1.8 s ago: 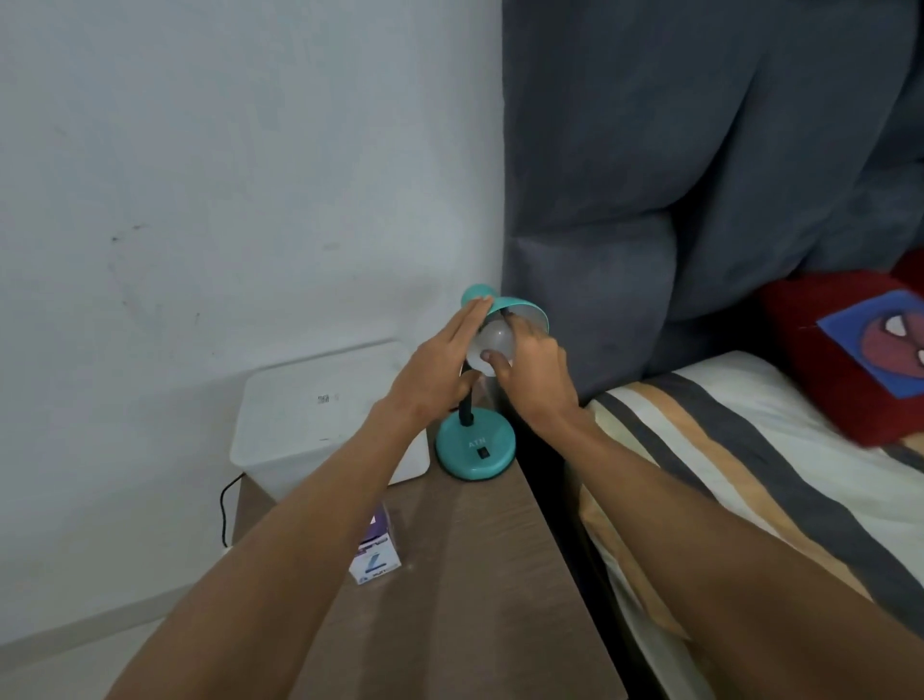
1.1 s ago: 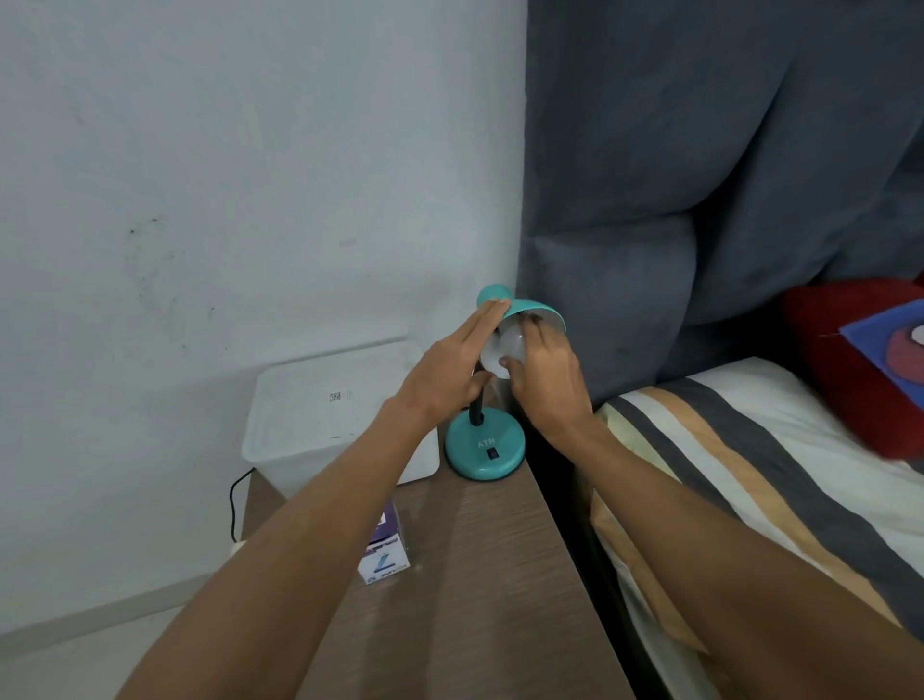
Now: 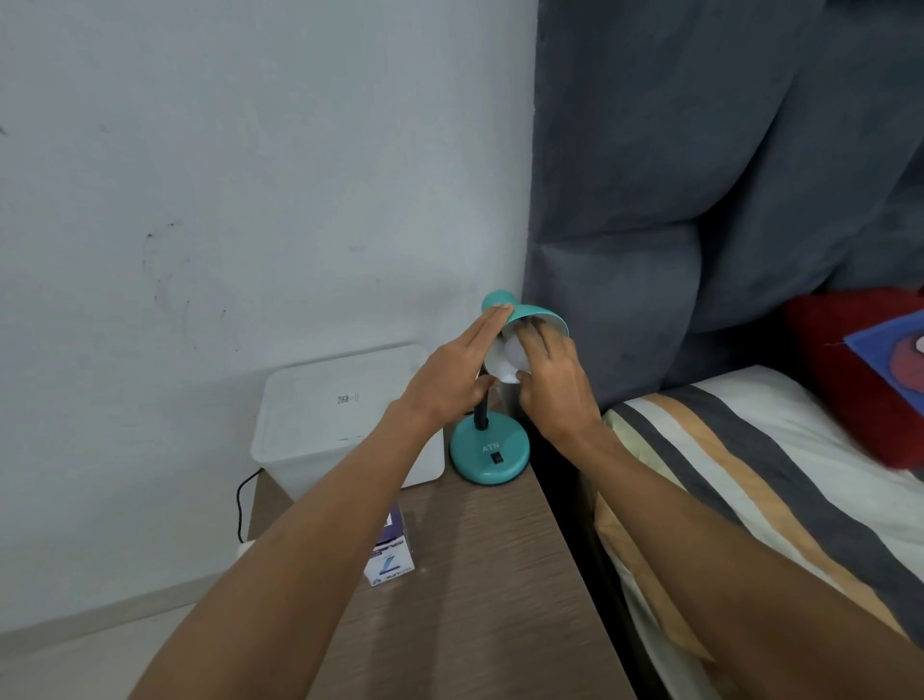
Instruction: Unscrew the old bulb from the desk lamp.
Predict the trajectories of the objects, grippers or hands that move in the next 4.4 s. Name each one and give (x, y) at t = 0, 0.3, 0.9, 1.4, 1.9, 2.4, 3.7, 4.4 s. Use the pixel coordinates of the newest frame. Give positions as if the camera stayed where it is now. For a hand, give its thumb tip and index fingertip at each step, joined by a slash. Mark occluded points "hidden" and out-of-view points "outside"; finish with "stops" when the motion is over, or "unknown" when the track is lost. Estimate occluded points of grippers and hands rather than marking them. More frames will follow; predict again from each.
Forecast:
right hand: (522, 381)/(523, 322) (519, 378)/(521, 324) (514, 369)/(531, 323) (523, 382)/(527, 323) (506, 372)/(536, 326) (513, 382)/(529, 328) (506, 368)/(527, 327) (505, 366)/(526, 326)

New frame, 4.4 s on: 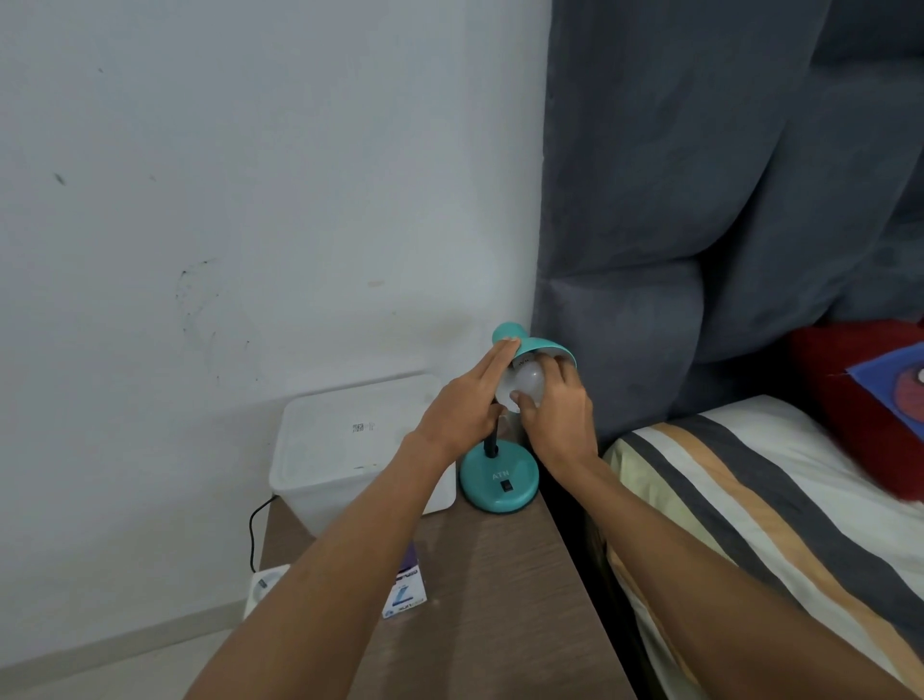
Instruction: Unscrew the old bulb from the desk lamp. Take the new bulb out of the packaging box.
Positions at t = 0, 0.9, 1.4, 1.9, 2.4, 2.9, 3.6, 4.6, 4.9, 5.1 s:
white light bulb: (528, 380) (544, 380) (535, 459) (481, 557) (453, 542) (448, 574) stops
purple and white bulb carton: (404, 585) (404, 585) (404, 585) (391, 573) stops
left hand: (497, 409)/(513, 343) (501, 408)/(514, 335) (447, 478)/(422, 420) (414, 593)/(371, 533) (413, 588)/(368, 524) (413, 588)/(366, 519) (409, 591)/(366, 521) (408, 593)/(364, 512) stops
right hand: (517, 396)/(537, 357) (532, 405)/(552, 359) (527, 481)/(543, 433) (477, 552)/(494, 535) (440, 537)/(452, 498) (400, 561)/(382, 540) (389, 529)/(398, 547) (395, 562)/(378, 534) (387, 560)/(383, 539) (376, 542)/(382, 515)

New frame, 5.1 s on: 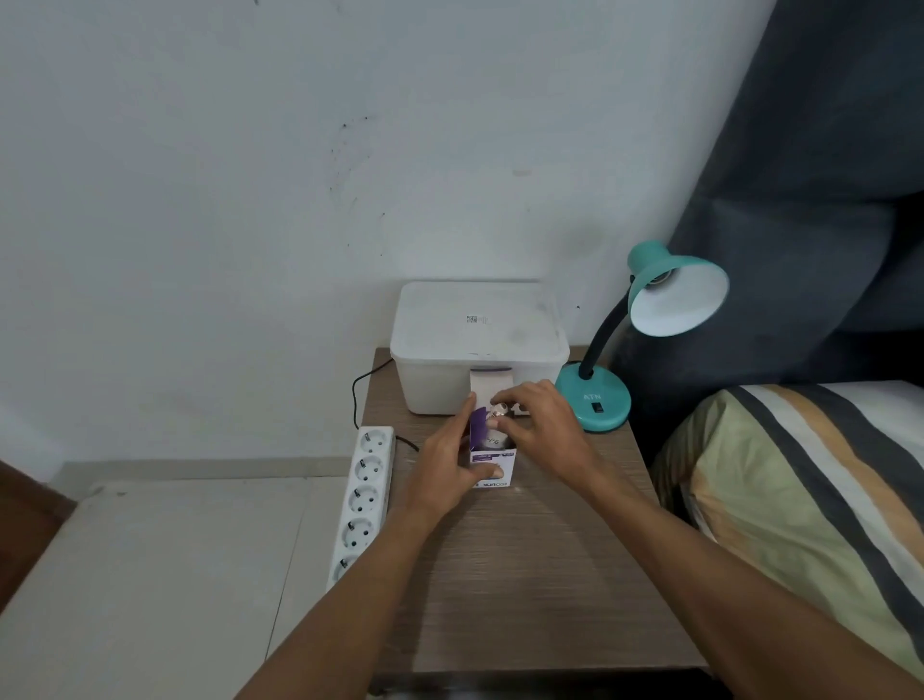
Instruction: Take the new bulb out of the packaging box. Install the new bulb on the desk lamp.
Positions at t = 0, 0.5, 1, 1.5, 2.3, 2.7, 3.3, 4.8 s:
white light bulb: (497, 430) (523, 399) (532, 444) (552, 471) (551, 487) (562, 466) (629, 446) (682, 300)
purple and white bulb carton: (492, 452) (493, 451) (492, 447) (495, 446) (497, 444) (490, 414) (556, 427) (556, 427)
left hand: (502, 473)/(472, 394) (503, 475)/(471, 396) (504, 474)/(463, 394) (501, 471)/(474, 404) (499, 463)/(477, 401) (490, 436)/(472, 383) (552, 420)/(536, 352) (635, 326)/(667, 261)
right hand: (488, 421)/(493, 400) (521, 356)/(519, 351) (518, 376)/(509, 388) (508, 433)/(510, 428) (516, 436)/(528, 423) (550, 423)/(552, 410) (633, 394)/(638, 396) (677, 296)/(708, 289)

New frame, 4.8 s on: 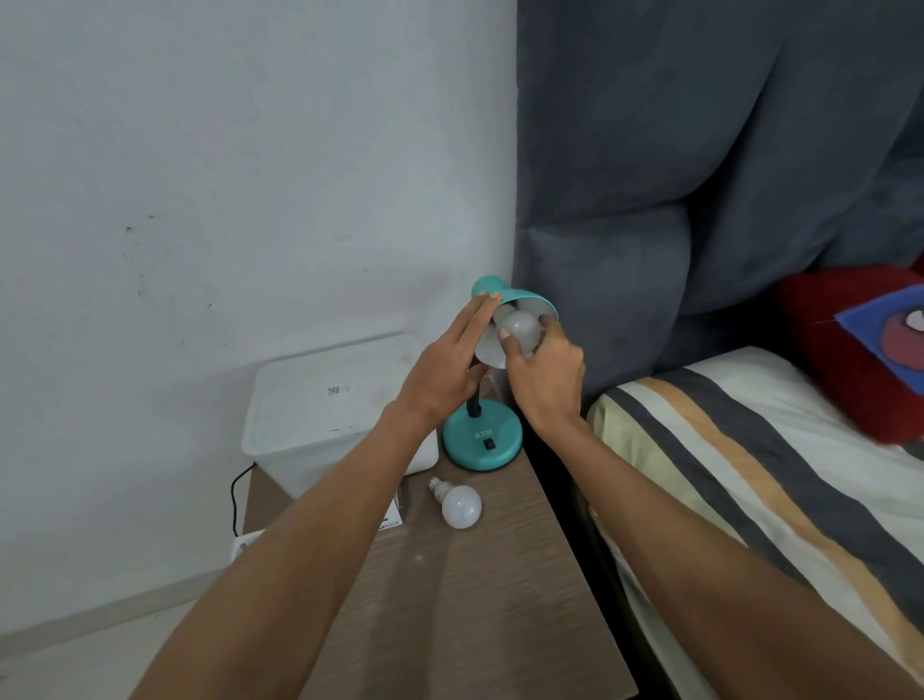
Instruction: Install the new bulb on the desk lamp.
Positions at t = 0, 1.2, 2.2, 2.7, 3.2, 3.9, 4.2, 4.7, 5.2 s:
left hand: (485, 365)/(493, 298) (487, 365)/(493, 299) (488, 367)/(493, 299) (487, 369)/(493, 300) (486, 368)/(491, 300) (490, 367)/(492, 300) (489, 366)/(491, 300) (486, 368)/(491, 301) (408, 374)/(382, 335)
right hand: (507, 331)/(538, 316) (501, 341)/(529, 315) (513, 320)/(536, 317) (513, 321)/(537, 306) (499, 333)/(531, 308) (512, 320)/(539, 312) (509, 325)/(536, 321) (496, 336)/(526, 319) (438, 329)/(442, 308)

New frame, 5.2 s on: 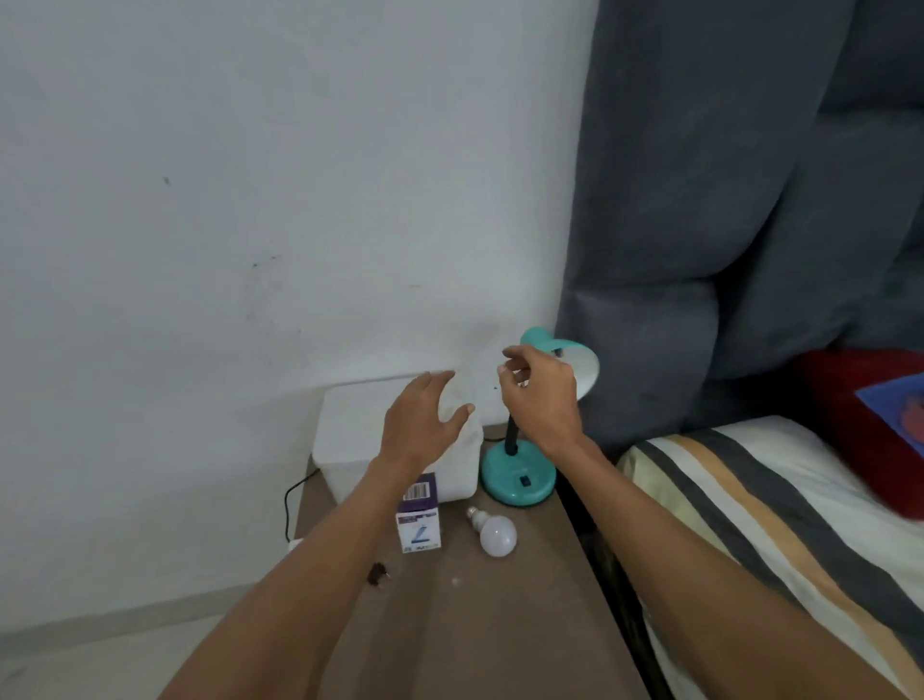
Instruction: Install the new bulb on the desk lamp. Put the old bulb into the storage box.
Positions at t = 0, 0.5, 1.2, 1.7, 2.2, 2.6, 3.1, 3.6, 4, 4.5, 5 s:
white light bulb: (495, 534) (495, 534) (495, 534) (495, 534) (495, 534) (495, 534) (494, 529) (483, 513) (466, 468) (398, 416) (400, 432)
white storage box lid: (384, 419) (405, 419) (404, 409) (408, 466) (441, 657) (447, 672) stops
left hand: (470, 404)/(449, 369) (372, 427)/(331, 401) (369, 423)/(333, 399) (373, 500)/(316, 461) outside/(342, 647) outside/(348, 653) (380, 530)/(334, 498) (379, 454)/(344, 411) stops
right hand: (504, 366)/(507, 349) (430, 420)/(462, 395) (432, 406)/(461, 376) (449, 476)/(480, 435) (491, 659)/(519, 611) (494, 669)/(522, 628) (483, 543)/(492, 516) (474, 519)/(472, 497) (446, 470)/(443, 451) (384, 426)/(380, 408) (388, 441)/(391, 425)

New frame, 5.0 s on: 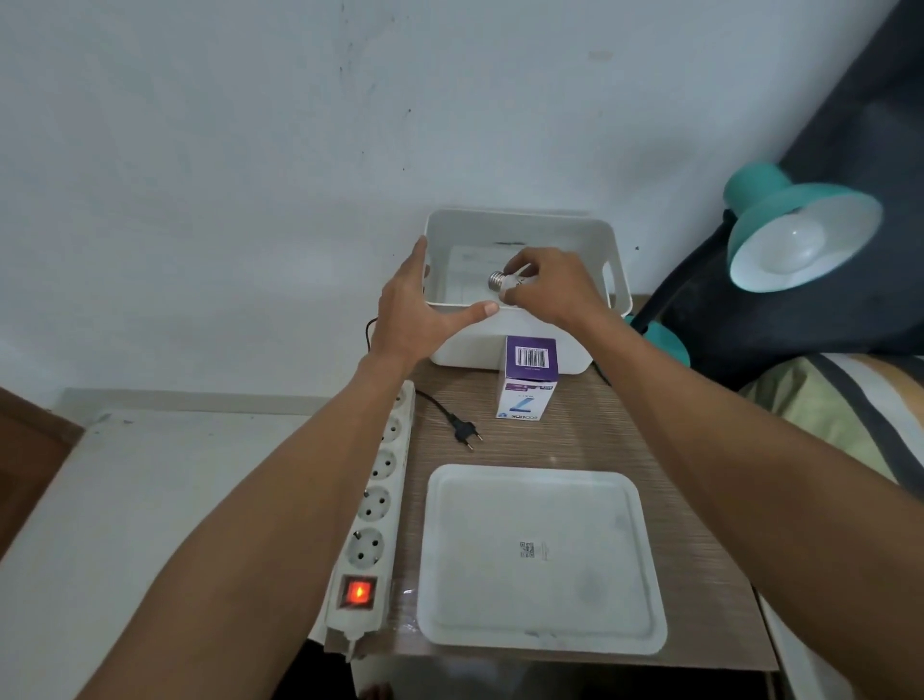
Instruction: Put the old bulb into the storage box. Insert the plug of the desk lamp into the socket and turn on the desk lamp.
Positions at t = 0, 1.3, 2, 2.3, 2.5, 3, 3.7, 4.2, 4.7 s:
white light bulb: (514, 283) (515, 308) (515, 308) hidden hidden hidden hidden hidden hidden
white storage box lid: (539, 556) (537, 554) (543, 486) (541, 321) (536, 266) (520, 258) stops
black lamp plug: (465, 430) (465, 430) (465, 430) (465, 430) (465, 430) (465, 430) (465, 430) (444, 415) (457, 426)
left hand: (498, 302)/(446, 241) (512, 587)/(442, 505) (518, 519)/(449, 445) (514, 348)/(442, 288) (513, 282)/(445, 232) (499, 267)/(447, 249) (474, 274)/(427, 242) (402, 512)/(373, 446) (414, 561)/(370, 440)
right hand: (503, 291)/(507, 271) (599, 576)/(617, 530) (607, 521)/(628, 480) (614, 341)/(639, 305) (603, 275)/(626, 242) (576, 261)/(596, 238) (566, 257)/(581, 234) (440, 407)/(440, 412) (456, 424)/(451, 424)

